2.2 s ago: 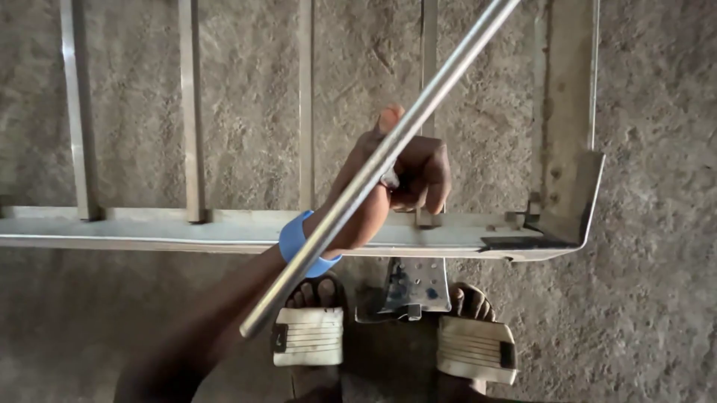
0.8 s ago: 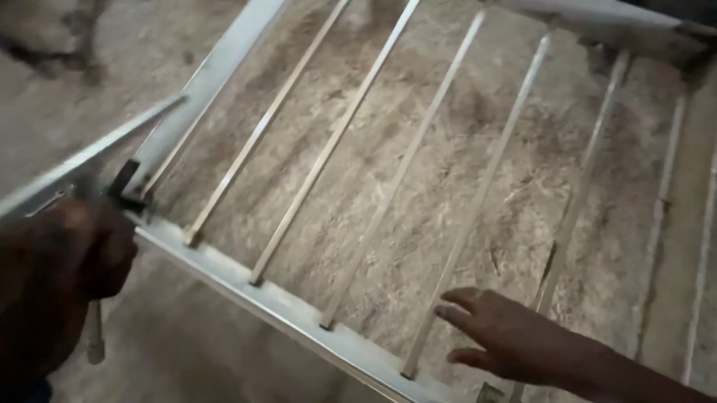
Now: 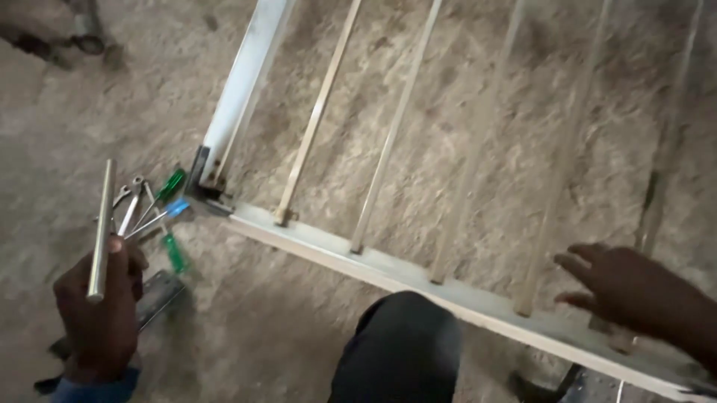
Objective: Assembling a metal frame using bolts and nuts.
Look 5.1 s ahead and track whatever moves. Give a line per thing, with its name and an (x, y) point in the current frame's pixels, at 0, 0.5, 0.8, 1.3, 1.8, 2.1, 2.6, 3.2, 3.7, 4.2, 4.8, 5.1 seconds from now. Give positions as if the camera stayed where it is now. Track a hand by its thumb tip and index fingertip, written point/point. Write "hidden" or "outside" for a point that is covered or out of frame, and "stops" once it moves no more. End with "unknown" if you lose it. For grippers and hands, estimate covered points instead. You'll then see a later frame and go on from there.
T-handle socket wrench: (103, 237) (33, 214) (135, 260) (194, 359) (174, 356) (166, 388) (207, 365) stops
black perforated mounting bracket: (148, 305) (148, 305) (148, 305) (148, 305) (148, 305) (148, 305) (148, 305) (115, 287) (176, 252) (219, 258) (247, 228) (252, 240)
silver metal rack frame: (470, 129) (470, 129) (470, 129) (470, 129) (470, 129) (470, 129) (470, 129) (470, 129) (390, 134) (391, 156) (392, 157) (383, 160)
left hand: (119, 245)/(142, 268) (6, 240)/(38, 255) (108, 275)/(112, 275) (189, 364)/(186, 364) (160, 362)/(158, 359) (154, 381)/(154, 374) (154, 342)/(148, 330) (155, 309)/(122, 268) (200, 283)/(180, 223) (220, 286)/(230, 234) (267, 227)/(259, 207) (262, 232)/(266, 220)
right hand: (559, 309)/(561, 265) (442, 268)/(436, 236) (363, 236)/(356, 208) (272, 235)/(283, 204) (287, 247)/(302, 216) (299, 249)/(314, 220) (290, 248)/(310, 229) (294, 245)/(314, 225) (270, 248)/(290, 222) (265, 232)/(289, 206) (266, 225)/(287, 200) (260, 228)/(283, 205)

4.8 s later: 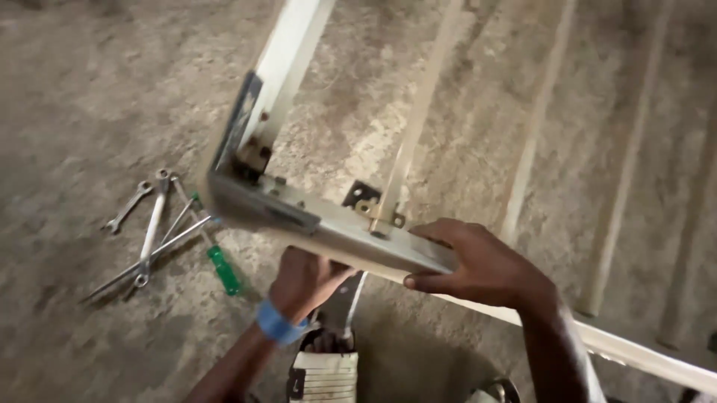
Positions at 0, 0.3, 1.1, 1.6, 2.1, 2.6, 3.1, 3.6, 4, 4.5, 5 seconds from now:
black perforated mounting bracket: (345, 274) (350, 290) (353, 278) (352, 286) (366, 282) (361, 271) (368, 266) (370, 275) (367, 285) (357, 281) (356, 276)
silver metal rack frame: (510, 162) (496, 166) (486, 170) (478, 183) (480, 186) (480, 186) (479, 189) (482, 191) (480, 194) (485, 192) (489, 182)
left hand: (363, 266)/(348, 236) (355, 274)/(352, 252) (343, 258)/(345, 232) (351, 271)/(357, 257) (362, 284)/(368, 264) (361, 283)/(355, 276) (378, 281)/(370, 263) (340, 303)/(346, 278) (323, 307)/(332, 283) (331, 296)/(320, 306) (330, 289)/(321, 301)
right hand: (408, 285)/(413, 234) (396, 288)/(400, 240) (393, 282)/(398, 236) (393, 284)/(402, 238) (392, 282)/(405, 232) (395, 279)/(405, 230) (395, 279)/(405, 230) (396, 284)/(402, 236) (395, 287)/(402, 234) (398, 282)/(408, 222) (399, 193)/(389, 209)

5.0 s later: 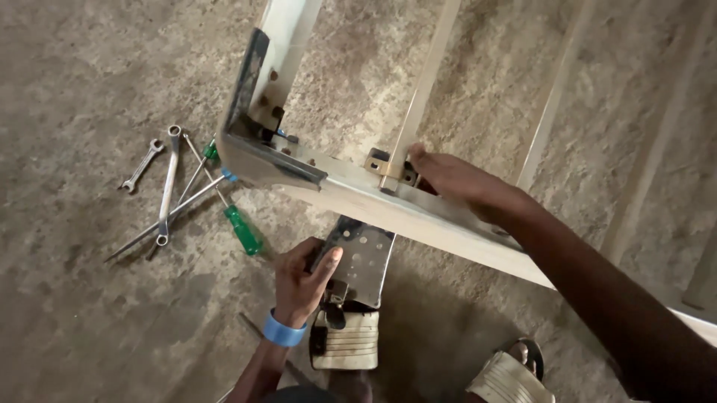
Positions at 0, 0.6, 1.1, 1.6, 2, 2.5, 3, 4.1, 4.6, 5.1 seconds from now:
black perforated mounting bracket: (365, 237) (352, 245) (358, 245) (358, 244) (351, 242) (352, 236) (353, 234) (368, 236) stops
silver metal rack frame: (521, 140) (517, 137) (519, 131) (518, 133) (509, 128) (508, 131) (506, 134) (494, 134) (510, 158) (510, 158)
small silver bolt: hidden hidden hidden hidden hidden hidden hidden hidden (241, 230) (349, 261)
left hand: (339, 249)/(330, 261) (372, 232)/(375, 205) (373, 228)/(374, 203) (369, 234)/(372, 205) (367, 230)/(372, 197) (366, 226)/(367, 196) (363, 226)/(366, 200) (274, 190)/(265, 176) (251, 235)/(245, 224) (357, 273)/(358, 255)
right hand: (415, 150)/(405, 167) (408, 150)/(397, 186) (405, 146)/(391, 172) (406, 146)/(396, 172) (403, 151)/(390, 163) (408, 139)/(399, 148) (407, 143)/(418, 134) (410, 165)/(410, 159) (464, 185)/(445, 190) (373, 275)/(365, 252)

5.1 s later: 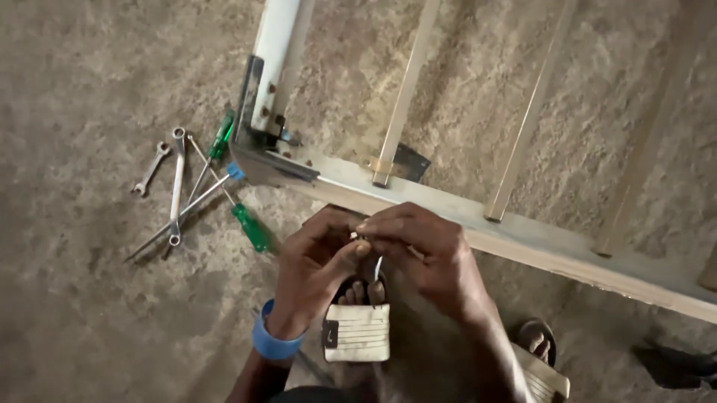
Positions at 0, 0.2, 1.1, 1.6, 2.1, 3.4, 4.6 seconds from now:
small silver bolt: (355, 236) (324, 229) (372, 225) (369, 218) (373, 218) (378, 219) (379, 222)
left hand: (363, 247)/(365, 232) (334, 237)/(337, 224) (360, 242)/(354, 217) (358, 230)/(357, 212) (363, 233)/(361, 216) (369, 233)/(369, 213) (369, 232)/(368, 214)
right hand: (377, 248)/(369, 227) (376, 242)/(370, 221) (380, 231)/(376, 221) (382, 227)/(373, 218) (385, 226)/(375, 221) (389, 219)/(379, 219) (389, 225)/(381, 219)

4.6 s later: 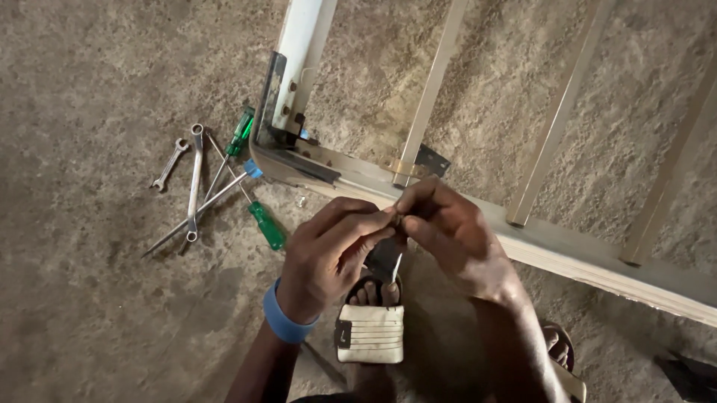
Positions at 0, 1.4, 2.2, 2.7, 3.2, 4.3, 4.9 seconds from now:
small metal nut: (393, 222) (391, 224) (389, 225) (389, 226) (388, 226) (385, 224) (368, 223)
left hand: (387, 233)/(386, 214) (387, 229)/(386, 212) (387, 229)/(384, 215) (387, 230)/(384, 215) (386, 229)/(385, 215) (384, 226)/(380, 216) (368, 218)/(366, 216)

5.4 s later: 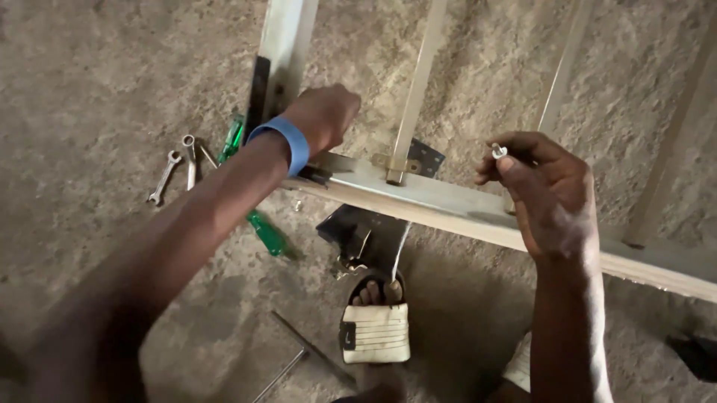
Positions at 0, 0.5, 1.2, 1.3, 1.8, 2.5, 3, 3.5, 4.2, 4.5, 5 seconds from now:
black perforated mounting bracket: (379, 224) (379, 224) (379, 224) (379, 224) (379, 224) (390, 247) (388, 252) (379, 242) (387, 244) (385, 254) (384, 254)
silver metal rack frame: (521, 123) (521, 123) (521, 123) (521, 123) (521, 123) (521, 123) (521, 123) (531, 123) (533, 126) (533, 132) (533, 134)
small silver bolt: (499, 151) (479, 160) (588, 45) outside (498, 164) hidden hidden hidden hidden hidden (473, 191)
left hand: (340, 112)/(343, 109) (347, 73)/(355, 72) (397, 96)/(393, 79) (390, 109)/(387, 89) (332, 227)/(330, 217) (346, 232)/(353, 230) (341, 274)/(344, 271) (355, 229)/(369, 201) (387, 242)/(390, 224) (388, 243)/(391, 236) (387, 243)/(390, 235)
right hand: (505, 162)/(496, 143) (484, 169)/(478, 152) (575, 44)/(567, 40) (606, 36)/(599, 22) (499, 179)/(495, 169) (437, 155)/(435, 155) (432, 143)/(421, 138) (431, 147)/(420, 143) (431, 154)/(423, 150) (439, 153)/(436, 148) (467, 200)/(474, 198)

